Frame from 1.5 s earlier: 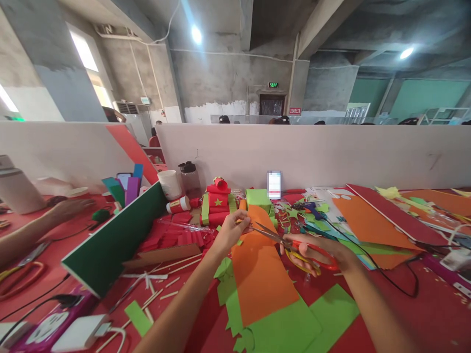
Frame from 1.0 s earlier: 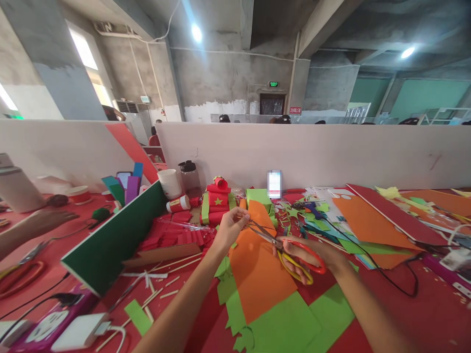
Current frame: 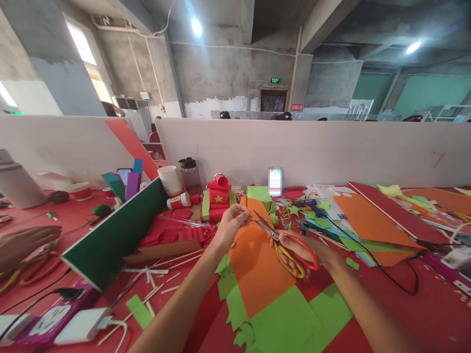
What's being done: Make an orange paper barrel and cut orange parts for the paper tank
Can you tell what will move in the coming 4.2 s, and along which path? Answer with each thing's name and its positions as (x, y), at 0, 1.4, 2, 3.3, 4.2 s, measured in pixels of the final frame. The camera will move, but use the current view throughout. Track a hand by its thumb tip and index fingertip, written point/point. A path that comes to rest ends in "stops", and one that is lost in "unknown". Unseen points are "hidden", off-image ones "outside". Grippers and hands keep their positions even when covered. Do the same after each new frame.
red and yellow handled scissors: (283, 242) (274, 239) stops
right hand: (279, 238)/(270, 245) (268, 238)/(268, 248) (267, 240)/(271, 247) (267, 238)/(266, 244) (270, 235)/(266, 240)

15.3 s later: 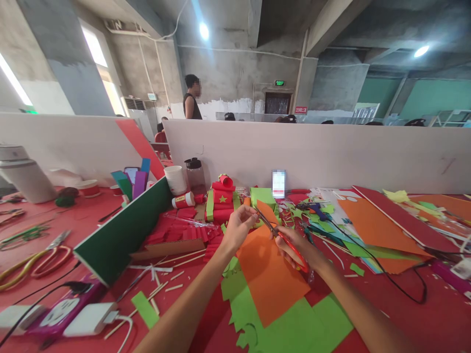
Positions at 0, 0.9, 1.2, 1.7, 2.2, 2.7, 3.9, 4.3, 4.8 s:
left hand: (259, 215)/(256, 215) (260, 215)/(256, 213) (264, 217)/(262, 210) (263, 220)/(261, 204) (264, 224)/(264, 206) (262, 221)/(264, 207) (257, 227)/(264, 210) (259, 226)/(263, 210) (262, 226)/(265, 211)
right hand: (274, 238)/(274, 243) (284, 236)/(278, 244) (283, 237)/(278, 244) (283, 240)/(280, 246) (281, 243)/(282, 248) (281, 240)/(280, 246) (278, 242)/(282, 249) stops

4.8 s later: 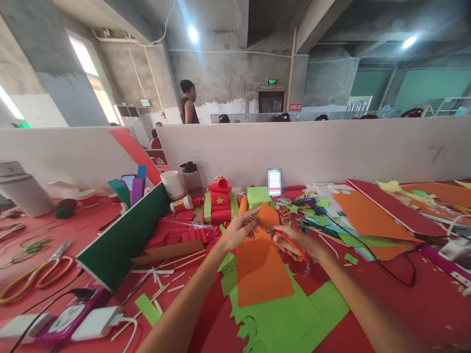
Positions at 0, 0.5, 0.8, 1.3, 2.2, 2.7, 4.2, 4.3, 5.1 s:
red and yellow handled scissors: (278, 235) (280, 232) (290, 222) (315, 203) (281, 225) (282, 224) (273, 232) stops
small orange paper cutout: hidden hidden hidden hidden (265, 226) (267, 226) (252, 213) stops
left hand: (258, 224)/(260, 209) (257, 221)/(256, 207) (255, 216)/(252, 217) (258, 220)/(255, 223) (269, 227)/(265, 225) (271, 234)/(268, 228) (257, 212)/(254, 217) (255, 211)/(253, 216) (260, 214)/(257, 219)
right hand: (271, 238)/(276, 245) (272, 239)/(277, 241) (283, 221)/(282, 228) (305, 202)/(305, 200) (269, 231)/(272, 218) (269, 229)/(273, 218) (266, 239)/(269, 236) stops

